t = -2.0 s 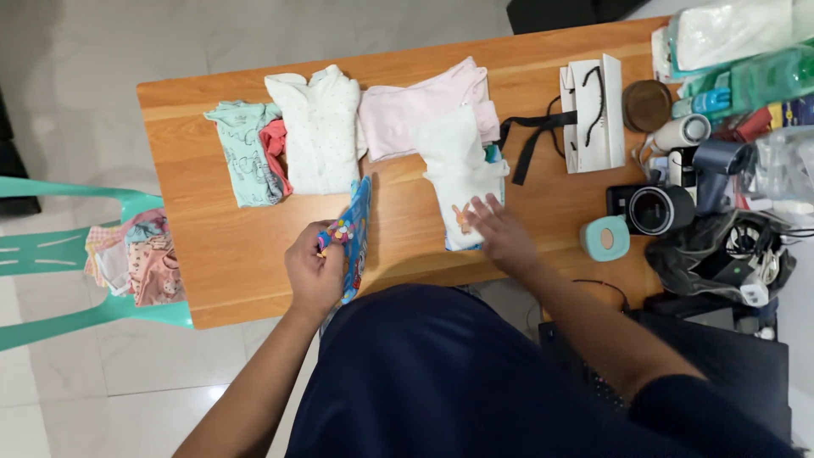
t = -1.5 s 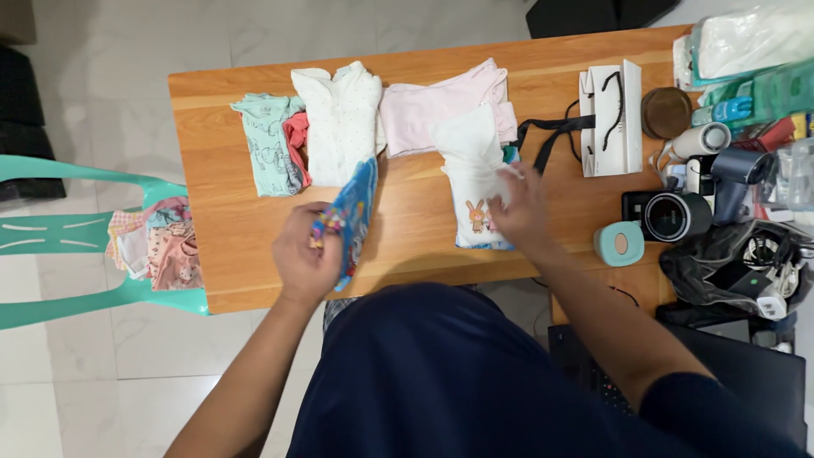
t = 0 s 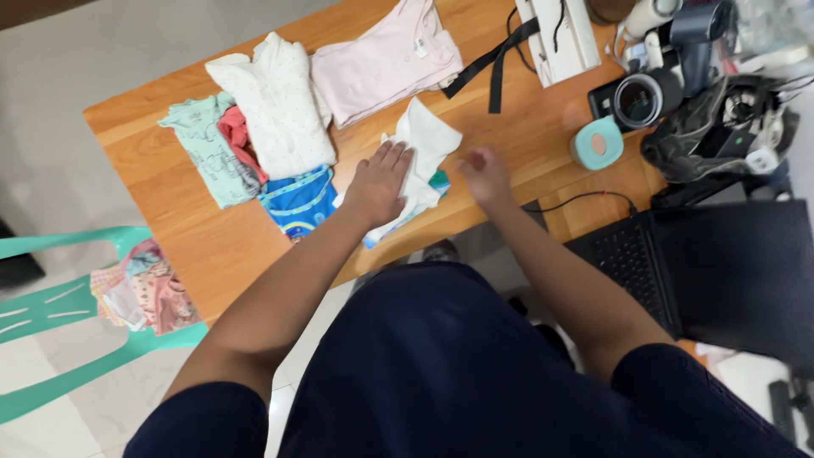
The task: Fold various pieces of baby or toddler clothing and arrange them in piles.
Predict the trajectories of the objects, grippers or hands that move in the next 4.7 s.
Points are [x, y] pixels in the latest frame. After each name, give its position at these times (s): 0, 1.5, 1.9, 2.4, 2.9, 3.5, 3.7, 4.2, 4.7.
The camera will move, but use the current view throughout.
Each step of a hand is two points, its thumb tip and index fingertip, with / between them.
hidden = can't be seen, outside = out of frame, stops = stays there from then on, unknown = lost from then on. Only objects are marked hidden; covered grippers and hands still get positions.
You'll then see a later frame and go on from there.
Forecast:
blue cartoon-print shirt: [300, 204] [300, 204] [300, 204] [300, 204] [300, 204] [300, 204] [300, 204] [300, 204] [336, 217]
white bunny-print shirt: [413, 165] [446, 142] [426, 161] [419, 171] [435, 177] [424, 174] [426, 176] [457, 154] [500, 122]
folded Elsa-print shirt: [426, 191] [510, 81] [510, 81] [510, 81] [510, 81] [436, 123] [433, 126] [458, 119] [464, 127]
left hand: [400, 200]/[408, 150] [412, 188]/[425, 179] [397, 213]/[403, 194] [392, 206]/[402, 190] [419, 179]/[425, 155] [393, 198]/[381, 169] [396, 198]/[381, 173] [430, 178]/[404, 183] [389, 248]/[357, 214]
right hand: [459, 162]/[467, 155] [451, 132]/[449, 128] [431, 193]/[425, 165] [426, 165]/[439, 152] [440, 151]/[441, 142] [448, 177]/[449, 154] [452, 179]/[455, 151] [486, 145]/[488, 111] [474, 190]/[453, 175]

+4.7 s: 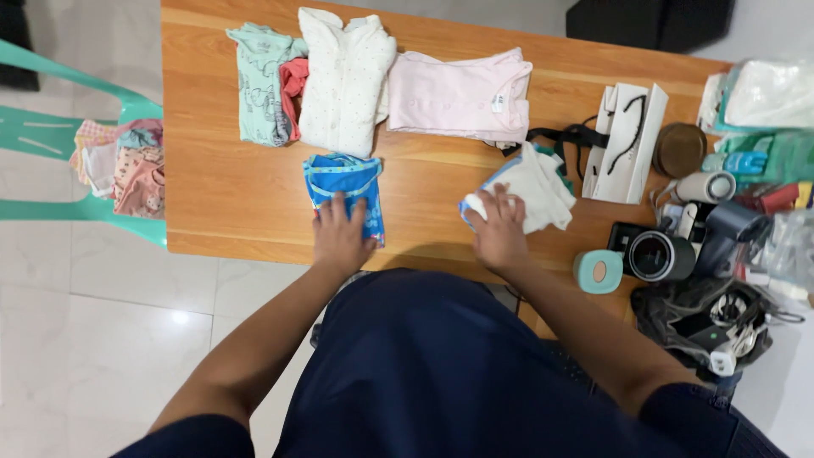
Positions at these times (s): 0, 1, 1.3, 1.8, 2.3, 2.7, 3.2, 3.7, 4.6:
blue cartoon-print shirt: [345, 193] [189, 216] [7, 248] [73, 166] [151, 123] [245, 168] [250, 194] [244, 195] [268, 205]
white bunny-print shirt: [530, 191] [436, 192] stops
folded Elsa-print shirt: [499, 182] [473, 201] stops
left hand: [375, 244]/[364, 200] [241, 238]/[234, 227] [37, 195]/[44, 202] outside [110, 180]/[122, 171] [240, 211]/[246, 183] [233, 210]/[232, 203] [251, 218]/[251, 209] [224, 135]/[223, 137]
right hand: [477, 235]/[466, 212] [286, 263]/[277, 231] [215, 265]/[216, 244] [307, 163]/[299, 159] [370, 199]/[358, 197] [358, 231]/[352, 222] [377, 258]/[375, 256] [369, 259]/[368, 259] [365, 179]/[369, 178]

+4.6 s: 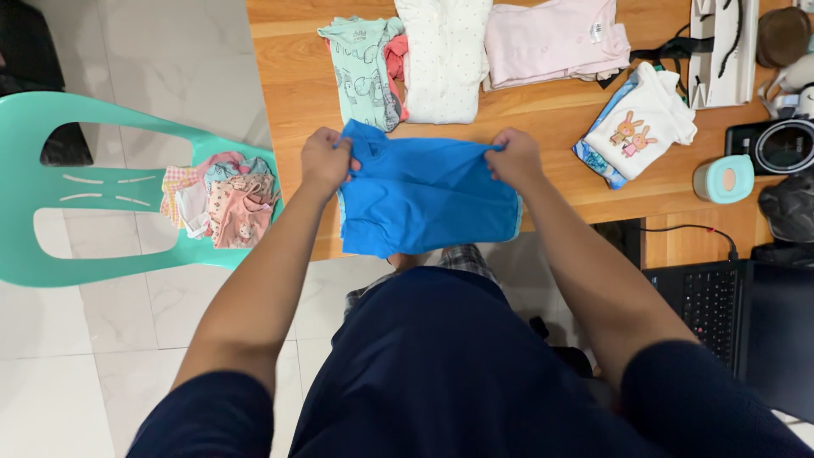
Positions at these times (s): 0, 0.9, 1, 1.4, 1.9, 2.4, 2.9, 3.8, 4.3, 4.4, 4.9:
blue cartoon-print shirt: [427, 193] [415, 144] [417, 149] [414, 185] [410, 192] [405, 189] [403, 188] [400, 181] [412, 200] [412, 199] [420, 192]
left hand: [349, 139]/[345, 142] [360, 224]/[357, 211] [361, 230]/[358, 224] [367, 266]/[365, 252] [363, 215]/[362, 184] [347, 230]/[346, 153] [363, 263]/[364, 250] [362, 247]/[362, 225] [354, 167]/[346, 141] [356, 155]/[347, 125] [339, 145]/[333, 142]
right hand: [489, 154]/[494, 152] [492, 218]/[487, 204] [497, 216]/[490, 206] [502, 244]/[495, 229] [484, 229]/[489, 215] [480, 251]/[482, 211] [497, 246]/[494, 231] [488, 206]/[485, 195] [479, 194]/[481, 185] [482, 189]/[482, 181] [493, 132]/[492, 127]

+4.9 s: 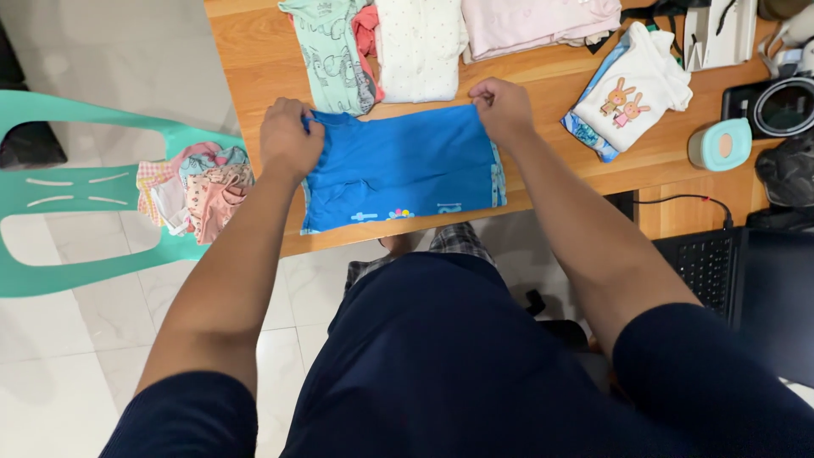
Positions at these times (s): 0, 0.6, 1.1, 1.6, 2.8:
blue cartoon-print shirt: [402, 168] [399, 180] [406, 179] [416, 175] [355, 192]
left hand: [312, 122]/[306, 119] [336, 222]/[332, 213] [346, 225]/[337, 204] [367, 216]/[359, 200] [326, 178]/[337, 179]
right hand: [476, 100]/[475, 94] [492, 182]/[486, 171] [500, 179]/[500, 168] [487, 162]/[496, 159] [383, 202]/[382, 180]

